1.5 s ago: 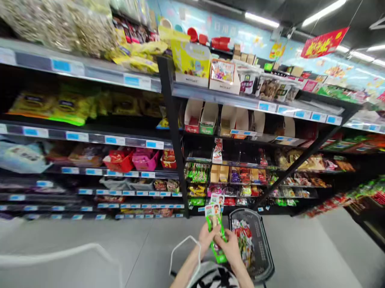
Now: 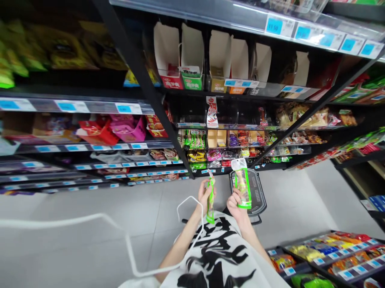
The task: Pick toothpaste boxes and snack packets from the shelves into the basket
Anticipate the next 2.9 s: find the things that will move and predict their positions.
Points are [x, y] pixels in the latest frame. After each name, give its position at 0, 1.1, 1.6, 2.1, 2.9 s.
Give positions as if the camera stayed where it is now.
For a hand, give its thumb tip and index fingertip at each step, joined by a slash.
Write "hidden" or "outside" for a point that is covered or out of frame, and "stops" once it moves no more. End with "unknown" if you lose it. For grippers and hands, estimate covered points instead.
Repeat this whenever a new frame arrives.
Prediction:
green snack packet: [211, 197] [209, 188] [191, 195] [197, 195] [216, 187]
green snack packet: [242, 184] [225, 170] [197, 146] hidden hidden
left hand: [212, 186]/[210, 182] [214, 187]/[213, 181] [194, 198]/[193, 189] [200, 194]/[195, 186] [216, 197]/[212, 190]
right hand: [238, 188]/[237, 197] [228, 180]/[229, 177] [198, 151]/[199, 151] [203, 189]/[199, 197] [217, 193]/[216, 194]

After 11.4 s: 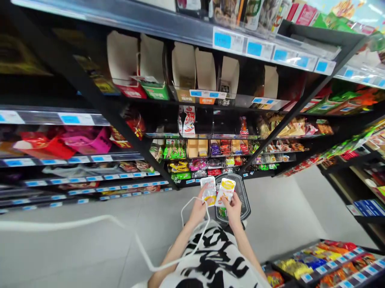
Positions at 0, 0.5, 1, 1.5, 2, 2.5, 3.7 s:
yellow and white snack packet: [208, 191] [215, 192] [217, 193] [220, 194] [224, 192] [225, 190] [215, 202]
yellow and white snack packet: [226, 192] [226, 201] [229, 196] [234, 191] [238, 194] [238, 192] [224, 205]
left hand: [213, 198]/[210, 185] [215, 198]/[220, 196] unknown
right hand: [222, 199]/[226, 193] [230, 198]/[228, 199] [228, 197]/[229, 195] [234, 194]/[233, 194] [236, 198]/[235, 194] [234, 197]/[235, 194] [223, 197]/[224, 198]

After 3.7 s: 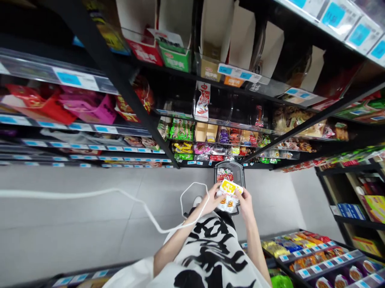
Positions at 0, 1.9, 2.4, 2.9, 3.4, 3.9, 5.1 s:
yellow and white snack packet: [225, 194] [174, 148] [167, 147] [170, 145] [190, 142] [206, 140] [203, 141]
left hand: [226, 196]/[223, 184] [174, 146]/[158, 146] [166, 146]/[152, 147] [168, 144]/[155, 143] [191, 143]/[180, 136] [209, 148]/[200, 140] [201, 147]/[202, 144]

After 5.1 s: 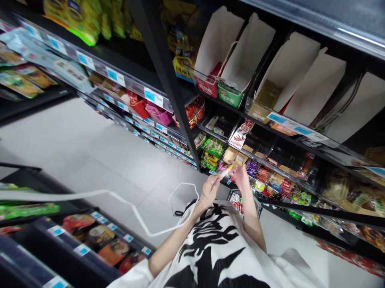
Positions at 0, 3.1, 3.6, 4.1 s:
left hand: [219, 180]/[222, 176] [226, 202]/[228, 200] [217, 228]/[220, 226] [210, 252]/[214, 248]
right hand: [239, 164]/[232, 169] [239, 172]/[238, 169] unknown

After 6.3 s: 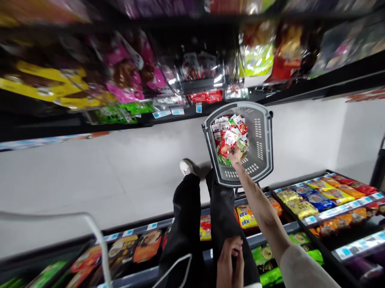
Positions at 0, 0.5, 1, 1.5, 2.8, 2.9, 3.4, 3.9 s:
red and white snack packet: [227, 145] [200, 207] hidden hidden hidden hidden hidden hidden
red and white snack packet: [230, 140] [212, 197] hidden hidden hidden hidden hidden hidden

